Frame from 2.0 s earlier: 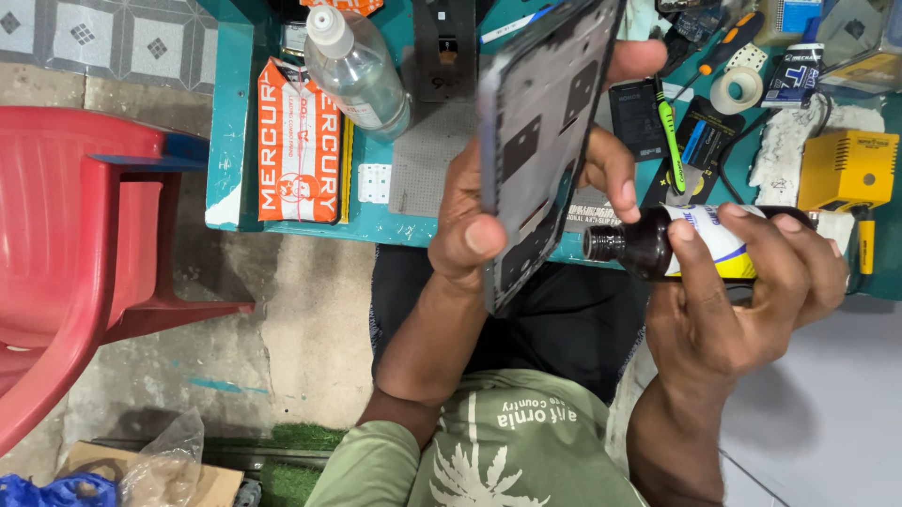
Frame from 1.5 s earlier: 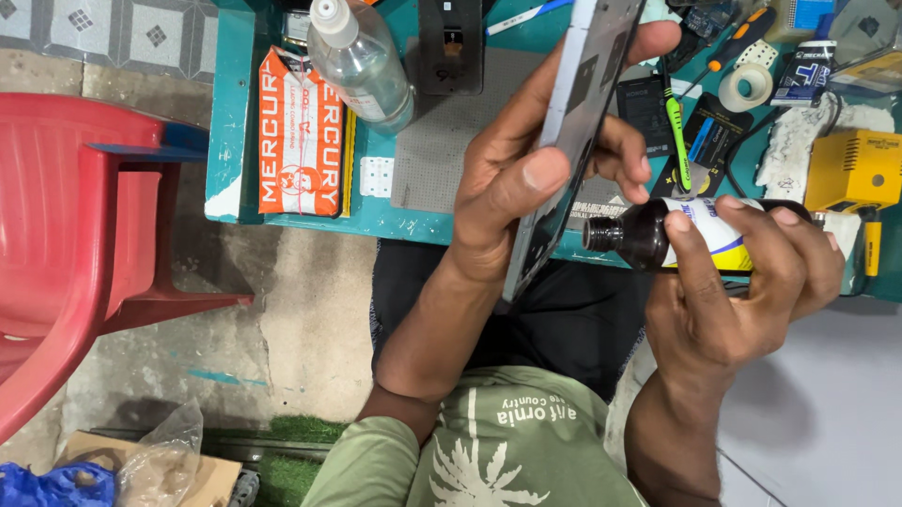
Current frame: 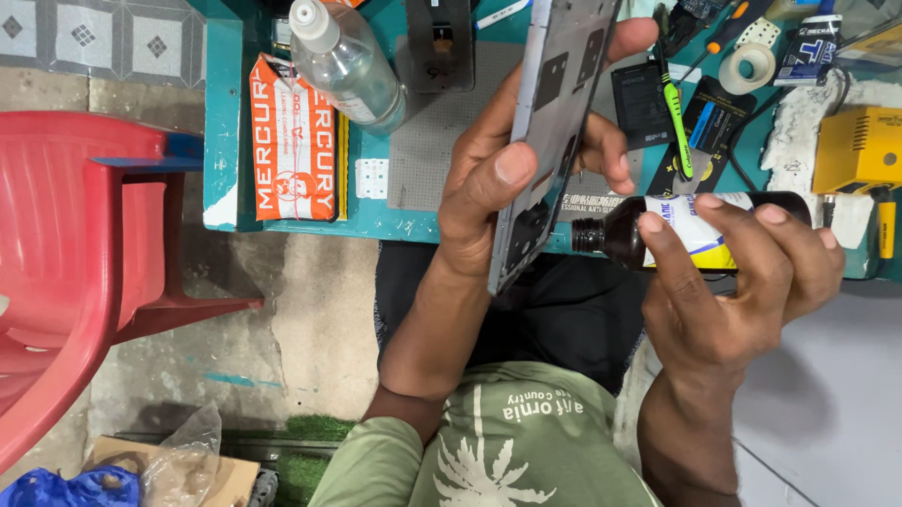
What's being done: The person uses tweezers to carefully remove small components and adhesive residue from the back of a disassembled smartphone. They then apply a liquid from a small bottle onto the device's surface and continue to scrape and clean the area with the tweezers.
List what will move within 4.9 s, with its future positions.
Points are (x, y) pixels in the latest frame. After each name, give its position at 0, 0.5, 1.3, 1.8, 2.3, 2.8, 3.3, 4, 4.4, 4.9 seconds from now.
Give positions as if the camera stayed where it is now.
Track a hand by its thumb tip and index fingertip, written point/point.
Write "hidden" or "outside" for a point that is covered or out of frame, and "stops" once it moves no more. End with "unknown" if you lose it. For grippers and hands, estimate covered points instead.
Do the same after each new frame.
disassembled smartphone frame: (550, 135) (542, 134) (536, 139) (543, 143) (543, 145) (498, 146) (474, 190) (490, 191) stops
dark brown bottle with label: (692, 232) (685, 238) (677, 253) (679, 252) (676, 253) (706, 223) (767, 182) (738, 198) (767, 179) (767, 179)
left hand: (512, 163)/(589, 49) (491, 167)/(584, 38) (485, 210)/(573, 33) (491, 221)/(592, 51) (492, 223)/(597, 57) (484, 231)/(540, 65) (501, 245)/(417, 146) (510, 245)/(481, 166) (516, 242)/(483, 170) (508, 244)/(483, 165)
right hand: (670, 236)/(636, 233) (665, 243)/(631, 238) (664, 263)/(628, 252) (669, 262)/(633, 246) (671, 265)/(630, 252) (658, 230)/(742, 200) (711, 189)/(791, 183) (677, 208)/(763, 196) (636, 213)/(637, 194) (593, 165)/(570, 156)

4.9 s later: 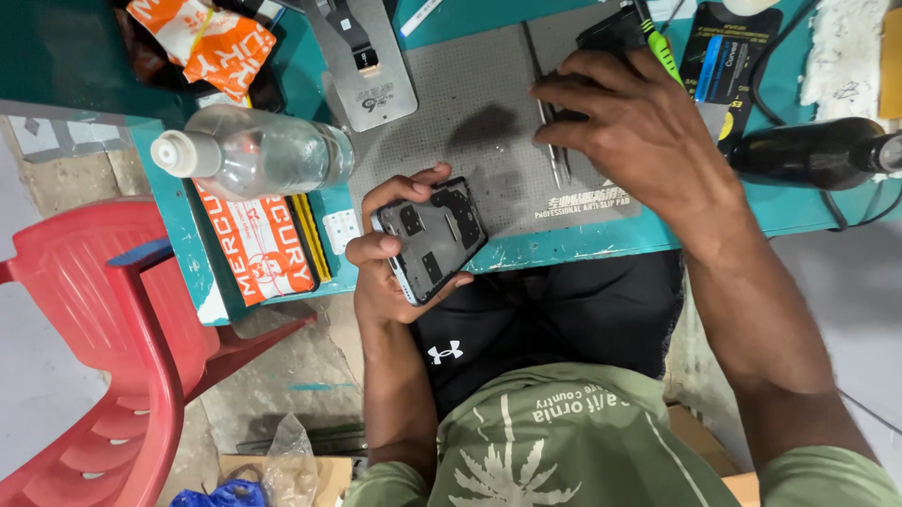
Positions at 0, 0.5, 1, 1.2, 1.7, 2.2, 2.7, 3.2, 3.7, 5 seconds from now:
disassembled smartphone frame: (431, 239) (435, 236) (442, 239) (443, 236) (440, 238) (446, 238) (459, 233) (465, 231) stops
metal tweezers: (544, 107) (578, 158) (587, 218) (582, 202) (679, 128) (564, 150) (552, 167) (542, 175) (539, 178) (545, 157)
left hand: (477, 281)/(398, 240) (476, 280)/(392, 234) (478, 285)/(403, 240) (481, 282)/(405, 236) (482, 284)/(410, 237) (490, 271)/(421, 238) (498, 265)/(445, 230) (501, 264)/(454, 228) stops
right hand: (578, 140)/(546, 138) (574, 186)/(591, 145) (582, 214)/(566, 178) (587, 210)/(580, 163) (617, 129)/(622, 112) (514, 172)/(534, 142) (507, 178)/(529, 157) (498, 182)/(522, 165) (497, 186)/(518, 169) (503, 171)/(520, 154)

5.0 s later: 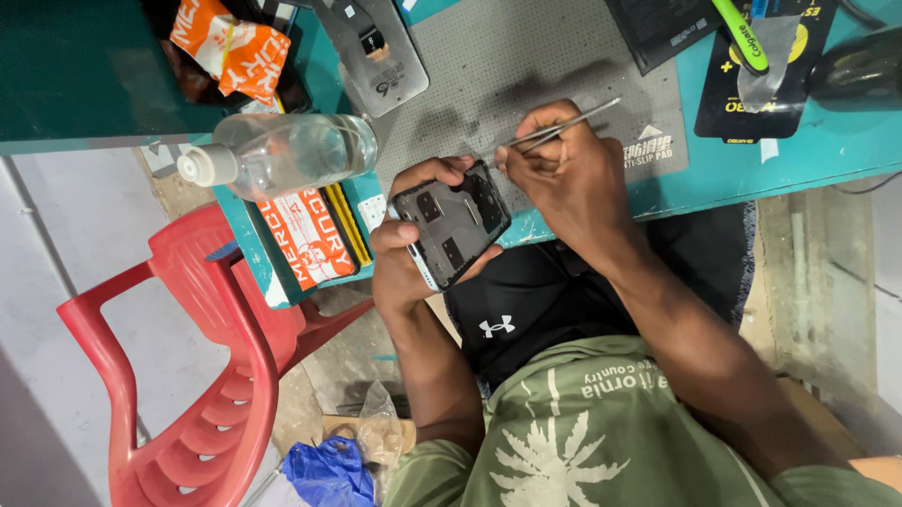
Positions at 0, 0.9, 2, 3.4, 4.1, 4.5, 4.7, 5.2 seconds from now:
metal tweezers: (551, 131) (547, 121) (545, 124) (551, 135) (554, 134) (551, 132) (551, 129) (579, 118)
right hand: (506, 153)/(522, 131) (500, 144)/(515, 123) (496, 147)/(510, 129) (501, 158)/(517, 143) (504, 157)/(524, 139) (503, 159)/(522, 139) (505, 158)/(522, 137) (528, 142)/(536, 120)

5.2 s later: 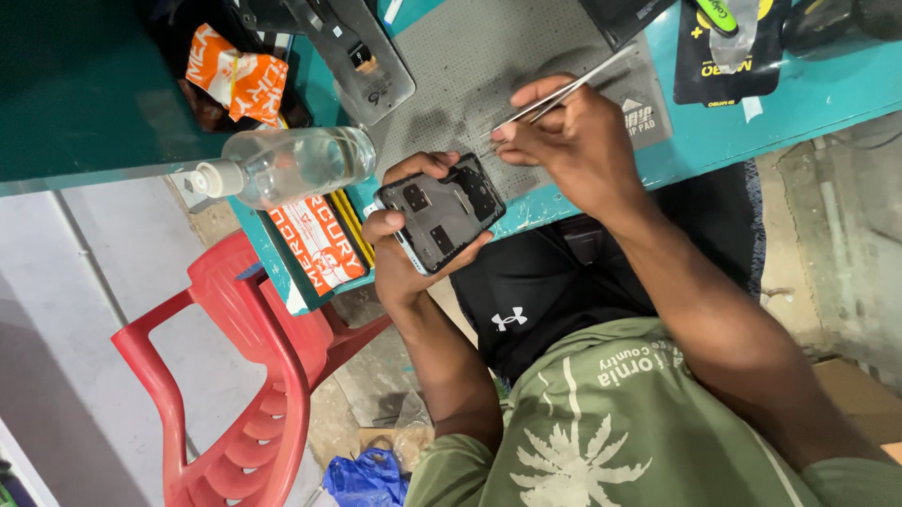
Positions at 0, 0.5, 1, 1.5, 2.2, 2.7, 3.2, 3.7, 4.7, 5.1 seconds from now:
metal tweezers: (555, 97) (581, 105) (587, 103) (524, 86) (507, 102) (485, 92) (495, 82) (499, 88) (502, 96) (500, 98)
right hand: (509, 126)/(515, 105) (539, 125)/(533, 104) (534, 127)/(551, 90) (479, 138)/(497, 105) (475, 148)/(488, 116) (471, 148)/(474, 107) (477, 160)/(486, 116) (476, 151)/(484, 112) (474, 156)/(485, 119) (475, 157)/(483, 122)

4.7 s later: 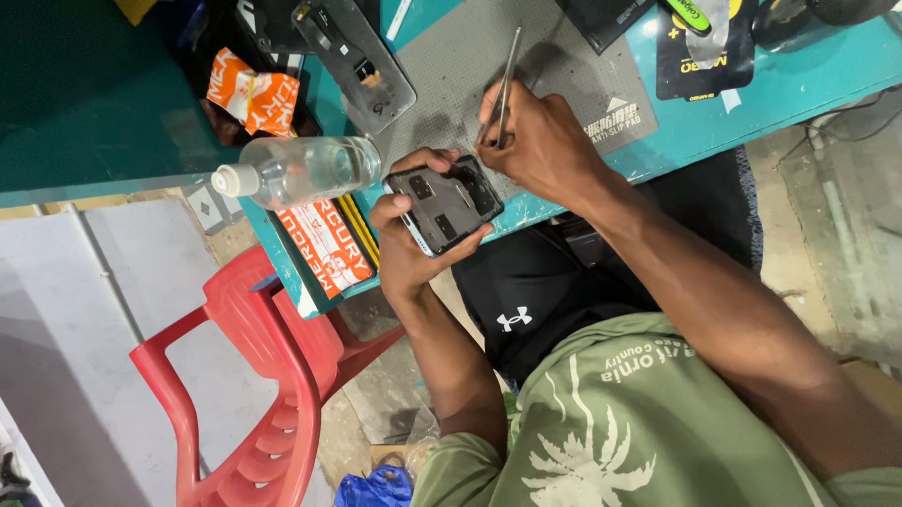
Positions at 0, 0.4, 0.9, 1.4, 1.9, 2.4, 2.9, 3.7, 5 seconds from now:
metal tweezers: (505, 90) (503, 92) (508, 85) (515, 78) (515, 73) (512, 69) (511, 83) stops
left hand: (496, 232)/(411, 192) (494, 234)/(409, 193) (493, 230)/(409, 188) (490, 233)/(402, 198) (489, 230)/(402, 192) (489, 228)/(399, 191) (489, 232)/(402, 195) (502, 223)/(431, 173) (498, 222)/(424, 174)

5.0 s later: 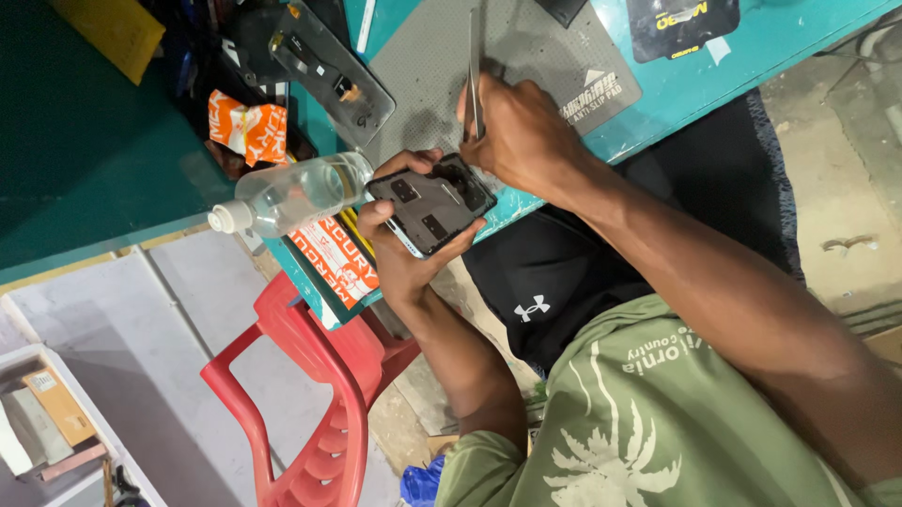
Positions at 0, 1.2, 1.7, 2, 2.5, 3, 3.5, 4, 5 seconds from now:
disassembled smartphone frame: (431, 204) (429, 208) (427, 206) (429, 207) (424, 209) (421, 212) (419, 212) (417, 210) (410, 213)
metal tweezers: (475, 77) (471, 80) (466, 86) (467, 99) (469, 111) (469, 105) (465, 122) (483, 117) (529, 41)
left hand: (488, 225)/(394, 197) (489, 230)/(393, 208) (487, 231)/(389, 208) (487, 229)/(389, 208) (485, 227)/(385, 208) (483, 231)/(383, 213) (483, 228)/(383, 210) (478, 230)/(380, 203) (474, 236)/(369, 209)
right hand: (467, 150)/(471, 115) (456, 144)/(459, 112) (453, 144)/(455, 112) (450, 145)/(452, 118) (449, 151)/(454, 127) (451, 146)/(454, 124) (446, 147)/(455, 132) (454, 150)/(460, 136) (477, 111)/(494, 74)

